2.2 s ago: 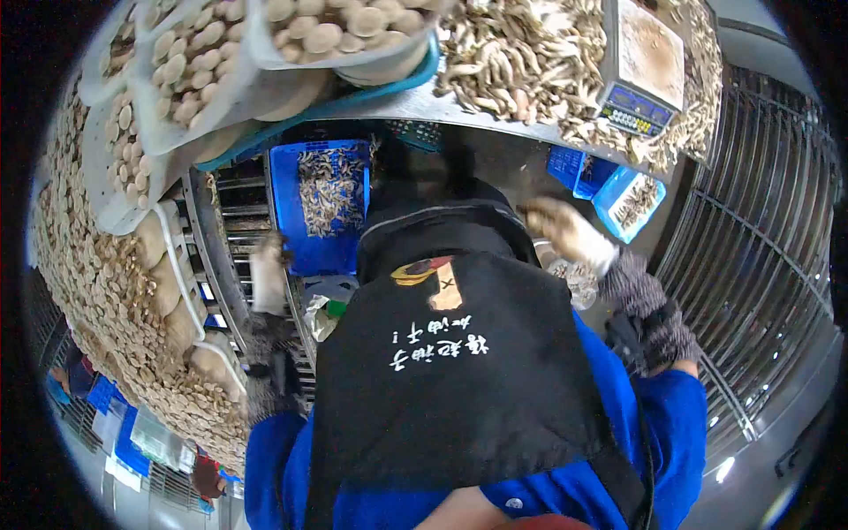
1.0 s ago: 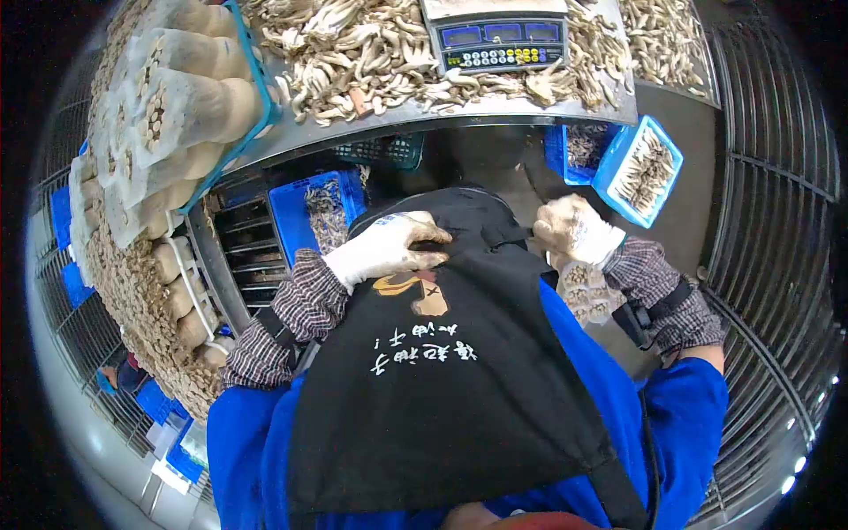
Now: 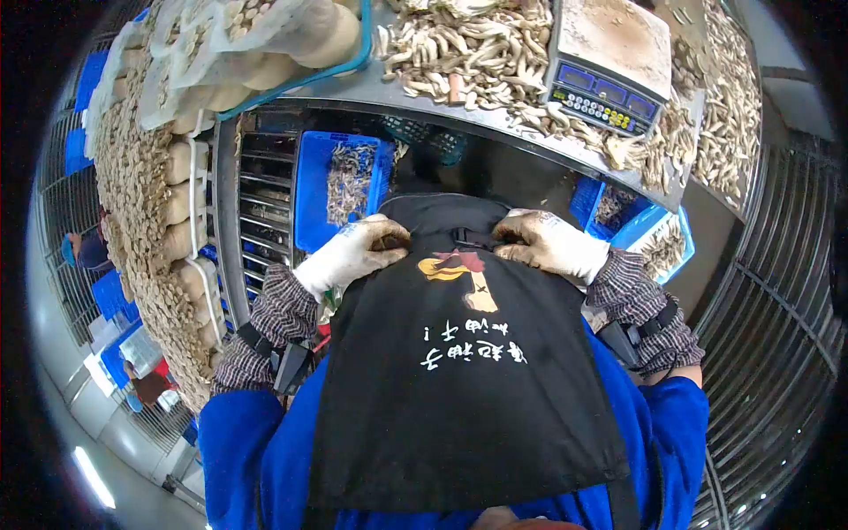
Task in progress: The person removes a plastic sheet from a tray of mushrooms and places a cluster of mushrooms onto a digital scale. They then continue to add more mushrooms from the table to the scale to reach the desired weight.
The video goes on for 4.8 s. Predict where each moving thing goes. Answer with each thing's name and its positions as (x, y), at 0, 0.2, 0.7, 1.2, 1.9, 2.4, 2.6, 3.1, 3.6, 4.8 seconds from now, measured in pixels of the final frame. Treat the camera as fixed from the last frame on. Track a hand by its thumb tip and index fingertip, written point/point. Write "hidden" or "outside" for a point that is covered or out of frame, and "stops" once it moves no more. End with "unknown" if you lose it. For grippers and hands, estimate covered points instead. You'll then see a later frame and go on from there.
left hand: (402, 254)/(408, 238) (413, 231)/(418, 213) (403, 203)/(409, 189) (438, 204)/(447, 185) (456, 212)/(458, 202) (469, 231)/(479, 213) (460, 229)/(473, 216) (462, 233)/(477, 222) (478, 215)/(485, 206) (254, 56)/(251, 33)
right hand: (501, 255)/(499, 238) (488, 246)/(483, 227) (448, 199)/(450, 191) (486, 218)/(478, 202) (477, 218)/(480, 210) (499, 230)/(501, 220) (528, 257)/(524, 233) (560, 266)/(560, 249) (553, 321)/(555, 315) (327, 63)/(339, 45)

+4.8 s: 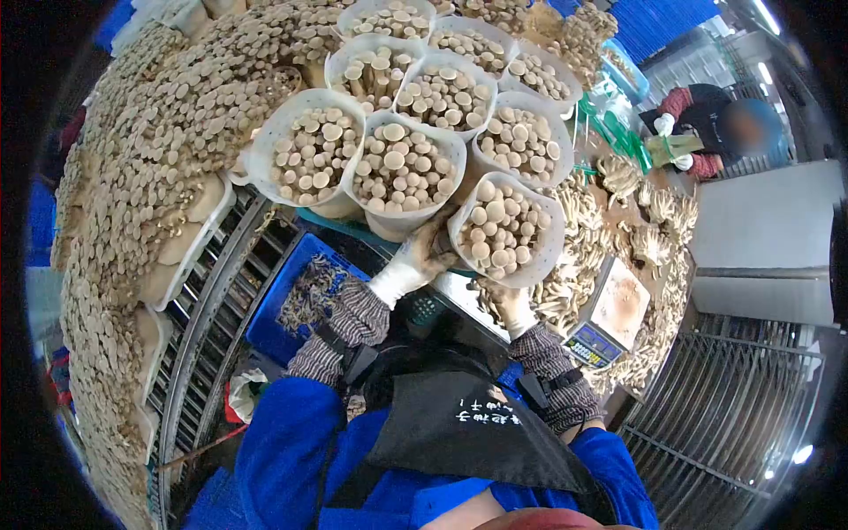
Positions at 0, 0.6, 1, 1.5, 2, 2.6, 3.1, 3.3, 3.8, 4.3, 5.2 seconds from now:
translucent plastic sheet: (506, 232) (534, 234) (593, 296) (525, 245) (503, 253) (510, 274) (547, 297) (557, 275) (568, 142) (723, 185) (697, 211)
translucent plastic sheet: (404, 172) (404, 172) (404, 172) (389, 243) hidden hidden hidden hidden hidden hidden hidden
translucent plastic sheet: (307, 148) (307, 148) (307, 148) (307, 148) (314, 157) (418, 249) hidden hidden hidden hidden hidden
translucent plastic sheet: (371, 73) (371, 73) (371, 73) (371, 73) (371, 73) (371, 73) (371, 73) (372, 64) (359, 74) (348, 65) hidden
left hand: (461, 252)/(455, 208) (408, 271)/(406, 251) (359, 195)/(352, 174) (377, 270)/(373, 251) (292, 191)/(279, 152) (462, 330)/(455, 308) (296, 53)/(305, 9) (289, 90)/(321, 39) (315, 100)/(334, 67) (321, 42)/(325, 30) (321, 33)/(322, 10)
right hand: (477, 279)/(485, 262) (518, 320)/(511, 306) (612, 372)/(615, 365) (442, 319)/(426, 301) (464, 311)/(433, 284) (493, 318)/(475, 310) (618, 315)/(627, 306) (661, 334)/(672, 295) (762, 142)/(762, 94) unknown

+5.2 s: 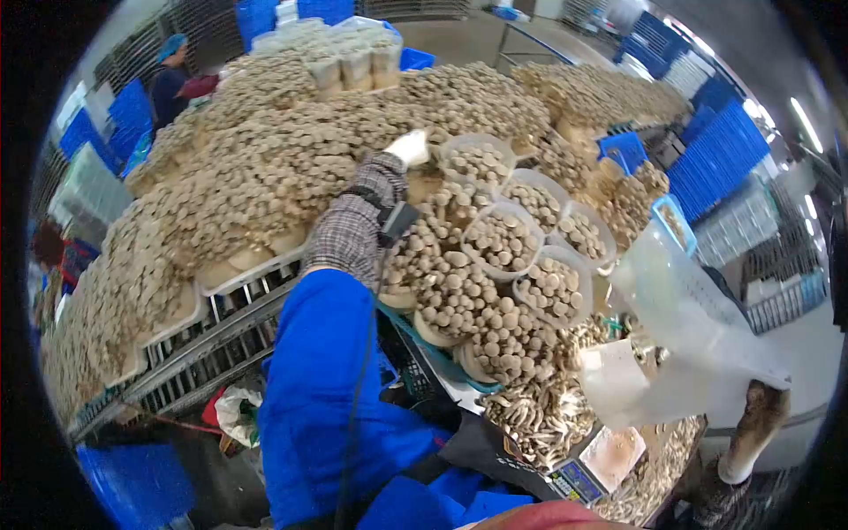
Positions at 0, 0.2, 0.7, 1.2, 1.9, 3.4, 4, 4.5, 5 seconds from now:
translucent plastic sheet: (682, 358) (691, 336) (664, 350) (680, 370) (712, 426) (677, 409) (687, 416) (666, 438) (651, 447)
translucent plastic sheet: (476, 162) (477, 162) (474, 162) (706, 331) hidden hidden hidden hidden hidden
translucent plastic sheet: (583, 235) (583, 235) (583, 235) (583, 235) (583, 235) (700, 323) hidden hidden hidden
translucent plastic sheet: (553, 288) (553, 288) (553, 288) (553, 288) (553, 288) (553, 288) (553, 288) (556, 297) (573, 298)
left hand: (428, 152)/(433, 132) (424, 174)/(432, 146) (445, 144)/(447, 134) (751, 308)/(741, 303) (547, 244)/(560, 232) (714, 369)/(717, 353) (504, 285)/(515, 276) (510, 295)/(511, 278) (532, 302)/(519, 280)
right hand: (760, 385)/(774, 359) (756, 359)/(766, 334) (725, 373)/(736, 346) (725, 407)/(743, 378) (752, 450)/(781, 421) (712, 410)/(717, 394) (734, 437)/(758, 413) (696, 452)/(702, 437) (678, 453)/(685, 435)

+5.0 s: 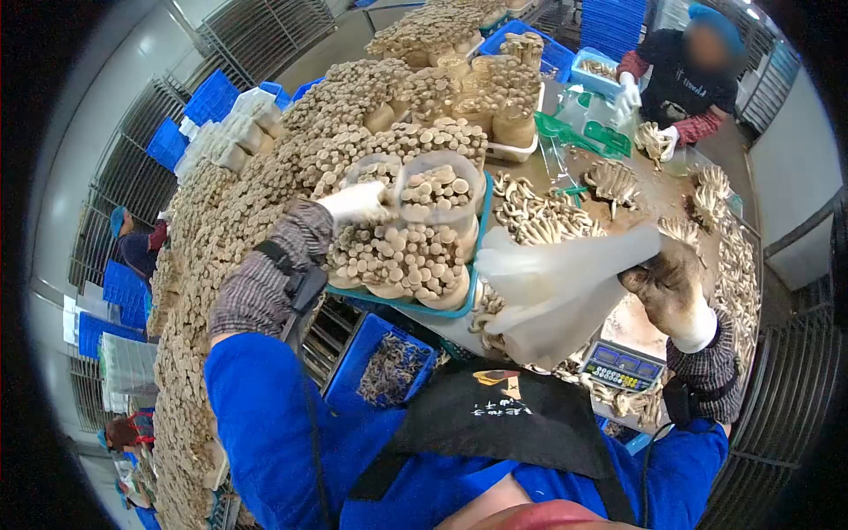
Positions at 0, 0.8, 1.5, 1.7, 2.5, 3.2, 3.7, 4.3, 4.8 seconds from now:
translucent plastic sheet: (563, 285) (559, 237) (511, 216) (521, 228) (527, 242) (541, 207) (529, 245) (544, 118) (564, 114)
translucent plastic sheet: (437, 189) (598, 169) hidden hidden hidden hidden hidden hidden hidden
translucent plastic sheet: (372, 175) (372, 188) (379, 187) (379, 185) (359, 187) hidden hidden hidden hidden
left hand: (394, 216)/(385, 207) (338, 209)/(345, 194) (332, 222)/(334, 214) (335, 214)/(336, 204) (344, 149)/(351, 136) (508, 210)/(524, 159) (546, 173)/(607, 87) (514, 113)/(519, 80) (560, 139)/(567, 112)
right hand: (619, 277)/(616, 248) (703, 209)/(705, 163) (672, 222)/(691, 177) (664, 233)/(681, 188) (591, 255)/(607, 194) (585, 169)/(586, 129) (616, 202)/(587, 97) (648, 95)/(623, 54) (616, 99)/(620, 74)

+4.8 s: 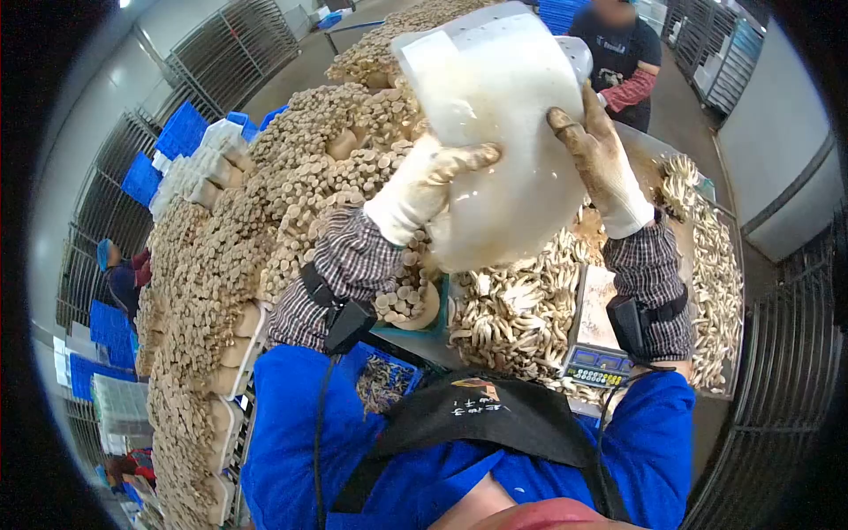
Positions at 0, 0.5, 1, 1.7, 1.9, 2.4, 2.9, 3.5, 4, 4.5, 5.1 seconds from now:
translucent plastic sheet: (501, 132) (511, 160) (432, 56) (453, 98) (435, 79) (419, 104) (428, 107) stops
mushroom cluster: (389, 286) (389, 286) (389, 286) (389, 286) (389, 286) (389, 286) (389, 286) (389, 286) (402, 292) (390, 275) (488, 322)
left hand: (496, 159)/(505, 130) (490, 130)/(496, 122) (228, 271)/(233, 256) (330, 352)/(332, 351) (351, 359)/(353, 359) (366, 358)/(367, 356) (383, 355)/(385, 352) (406, 328)/(381, 307) (410, 322)/(402, 301) (416, 308)/(379, 283) (478, 354)/(487, 324)
right hand: (553, 110)/(561, 81) (554, 208)/(561, 188) (439, 24)/(436, 23) (449, 64)/(450, 54) (428, 45)/(435, 34) (420, 85)/(427, 75) (441, 82)/(448, 75) (465, 238)/(466, 221) (443, 287)/(438, 292) (423, 278)/(417, 276) (542, 346)/(524, 310)

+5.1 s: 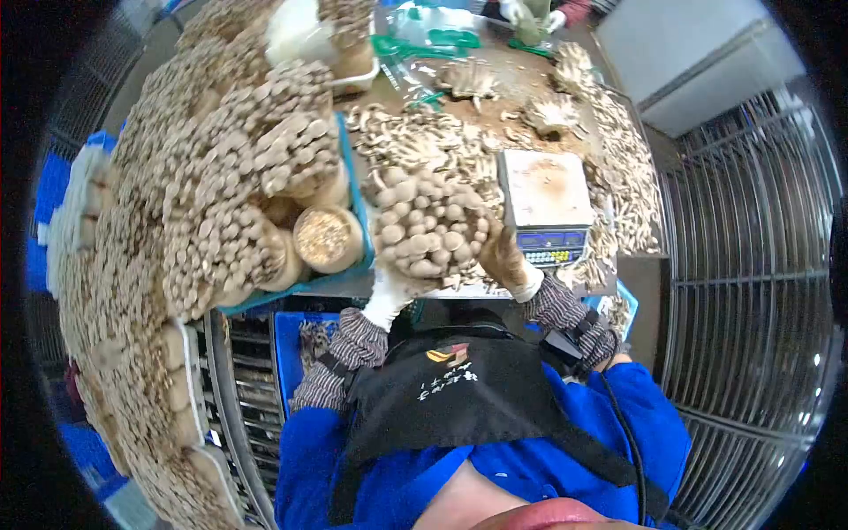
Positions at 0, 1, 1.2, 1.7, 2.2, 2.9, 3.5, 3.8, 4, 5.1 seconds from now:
mushroom cluster: (431, 225) (574, 171) (573, 172) (559, 174) (536, 181) (582, 172) (549, 185) stops
small mushroom clump: hidden hidden hidden hidden (588, 198) (526, 191) (432, 185) (439, 181) (453, 178) (468, 195)
left hand: (429, 266)/(423, 233) (580, 170)/(550, 134) (580, 167)/(559, 128) (554, 160)/(534, 134) (536, 155)/(529, 145) (583, 149)/(573, 146) (410, 201)/(426, 188) (417, 194)/(431, 181) (432, 190)/(447, 177) (452, 204)/(466, 190)
right hand: (502, 230)/(462, 203) (584, 176)/(587, 152) (579, 172)/(584, 151) (584, 172)/(588, 157) (608, 191)/(602, 183) (616, 165)/(598, 155) (607, 207)/(607, 198) (595, 225)/(596, 205) (595, 233)/(596, 223) (586, 187)/(582, 183)

